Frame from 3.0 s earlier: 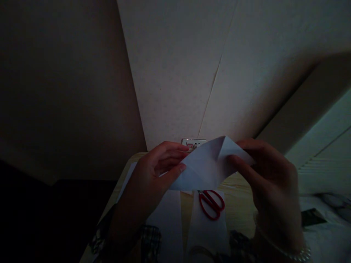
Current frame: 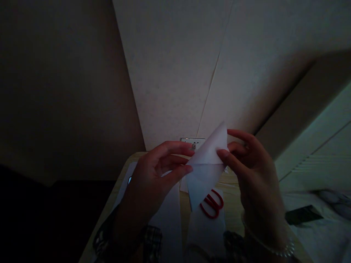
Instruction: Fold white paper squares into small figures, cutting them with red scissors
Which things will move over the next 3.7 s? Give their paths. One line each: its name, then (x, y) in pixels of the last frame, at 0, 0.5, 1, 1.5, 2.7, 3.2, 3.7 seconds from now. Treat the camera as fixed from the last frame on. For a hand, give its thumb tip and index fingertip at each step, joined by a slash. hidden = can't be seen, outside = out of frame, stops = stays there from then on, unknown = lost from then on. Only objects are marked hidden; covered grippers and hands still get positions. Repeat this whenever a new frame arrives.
white folded paper square: (207, 165) (206, 157) (206, 155) (208, 157) (190, 135) (190, 150) (196, 170)
left hand: (196, 164)/(192, 151) (197, 159)/(192, 151) (195, 159)/(196, 157) (200, 167)/(200, 164) (184, 154)/(186, 160) (164, 147)/(186, 133) (187, 154)/(204, 134)
right hand: (216, 149)/(225, 132) (207, 153)/(220, 136) (212, 149)/(214, 163) (212, 151)/(217, 168) (227, 143)/(218, 145) (221, 154)/(223, 134) (198, 159)/(198, 165)

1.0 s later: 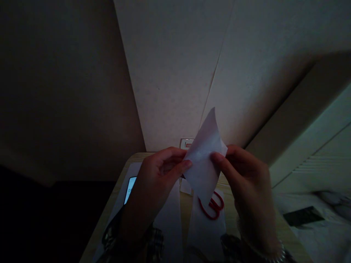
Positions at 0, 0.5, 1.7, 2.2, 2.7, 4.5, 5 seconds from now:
white folded paper square: (205, 158) (207, 159) (189, 138) (189, 153) (195, 172) (183, 163) (174, 160)
left hand: (194, 162)/(195, 160) (198, 170)/(198, 166) (183, 157)/(185, 163) (164, 150)/(185, 137) (186, 157)/(202, 138) unknown
right hand: (210, 152)/(212, 165) (210, 154)/(215, 170) (225, 146)/(216, 148) (219, 157)/(221, 137) (197, 161)/(196, 167) (205, 163)/(216, 143) (208, 173)/(193, 163)

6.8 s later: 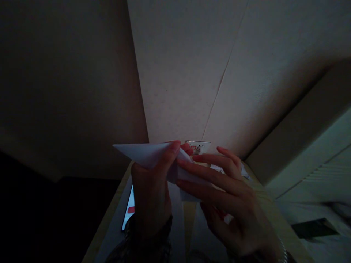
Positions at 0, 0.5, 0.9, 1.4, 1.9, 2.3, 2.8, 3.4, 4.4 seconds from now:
white folded paper square: (171, 165) (192, 168) (199, 171) (215, 178) (205, 167) (205, 164) (207, 165) (207, 167) (209, 161)
left hand: (181, 143)/(181, 146) (213, 164)/(202, 156) (223, 177)/(202, 157) (217, 171)/(205, 159) (219, 169)/(207, 159) (220, 171)/(209, 159) (218, 178)/(209, 158) (220, 176)/(207, 157) (208, 179)/(211, 175)
right hand: (203, 194)/(179, 184) (215, 166)/(215, 172) (215, 170)/(221, 182) (220, 165)/(224, 171) (215, 167)/(222, 175) (215, 164)/(225, 175) (218, 164)/(225, 175) (213, 167)/(220, 174) (220, 163)/(226, 170)

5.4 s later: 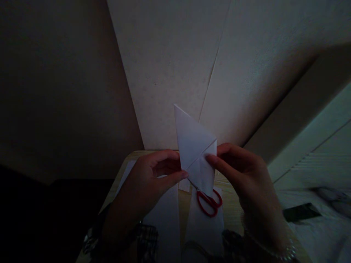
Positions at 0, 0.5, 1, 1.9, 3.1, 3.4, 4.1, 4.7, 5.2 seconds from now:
white folded paper square: (196, 150) (198, 150) (191, 143) (187, 137) (183, 134) (184, 132) (183, 139) (182, 164) (182, 172)
left hand: (191, 174)/(190, 163) (192, 174)/(190, 163) (188, 167)/(183, 158) (186, 159)/(178, 153) (183, 156)/(174, 151) (180, 157)/(162, 149) (171, 156)/(184, 150) (178, 155)/(181, 160) (180, 156)/(184, 157)
right hand: (203, 156)/(207, 159) (203, 155)/(211, 163) (200, 158)/(206, 164) (202, 157)/(207, 167) (204, 155)/(209, 167) (204, 157)/(209, 161) (219, 151)/(210, 157) (211, 150)/(212, 156) (211, 150)/(213, 160)

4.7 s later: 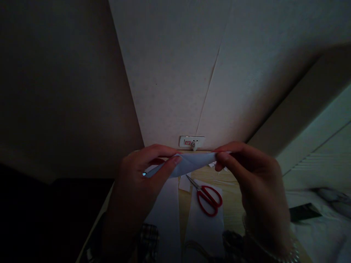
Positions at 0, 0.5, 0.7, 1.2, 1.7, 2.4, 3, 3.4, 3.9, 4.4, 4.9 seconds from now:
white folded paper square: (184, 164) (184, 171) (184, 174) (186, 176) (185, 175) (188, 170) (200, 171) (196, 164) (198, 165) (195, 156) (189, 148)
left hand: (180, 154)/(182, 159) (182, 156)/(185, 157) (181, 155)/(184, 160) (182, 156)/(186, 159) (179, 153)/(183, 156) (181, 151)/(183, 155) (186, 158)/(187, 163) (181, 155)/(181, 160) (183, 156)/(181, 161) (179, 152)/(175, 157) (175, 148)/(169, 153)
right hand: (212, 150)/(214, 156) (213, 150)/(215, 160) (213, 151)/(213, 153) (205, 156)/(216, 166) (215, 148)/(213, 166) (201, 156)/(204, 165) (207, 154)/(212, 165) (203, 156)/(206, 166) (207, 155)/(208, 164) (207, 155)/(208, 163) (210, 153)/(211, 157)

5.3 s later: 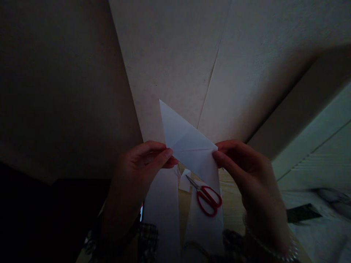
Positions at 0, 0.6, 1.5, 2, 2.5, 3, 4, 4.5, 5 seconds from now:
white folded paper square: (190, 148) (193, 151) (195, 152) (195, 153) (198, 150) (200, 148) (199, 151) (200, 159) (199, 140)
left hand: (176, 149)/(170, 152) (175, 152)/(173, 153) (176, 154)/(175, 151) (174, 154)/(175, 155) (174, 149)/(167, 149) (168, 152)/(172, 152) (173, 151)/(185, 154) (169, 149)/(176, 151) (167, 151)/(172, 151)
right hand: (210, 151)/(212, 153) (211, 150)/(213, 157) (212, 151)/(214, 160) (214, 150)/(216, 161) (215, 149)/(215, 156) (216, 148)/(217, 155) (214, 149)/(215, 155) (218, 147)/(211, 148) (217, 149)/(210, 152)

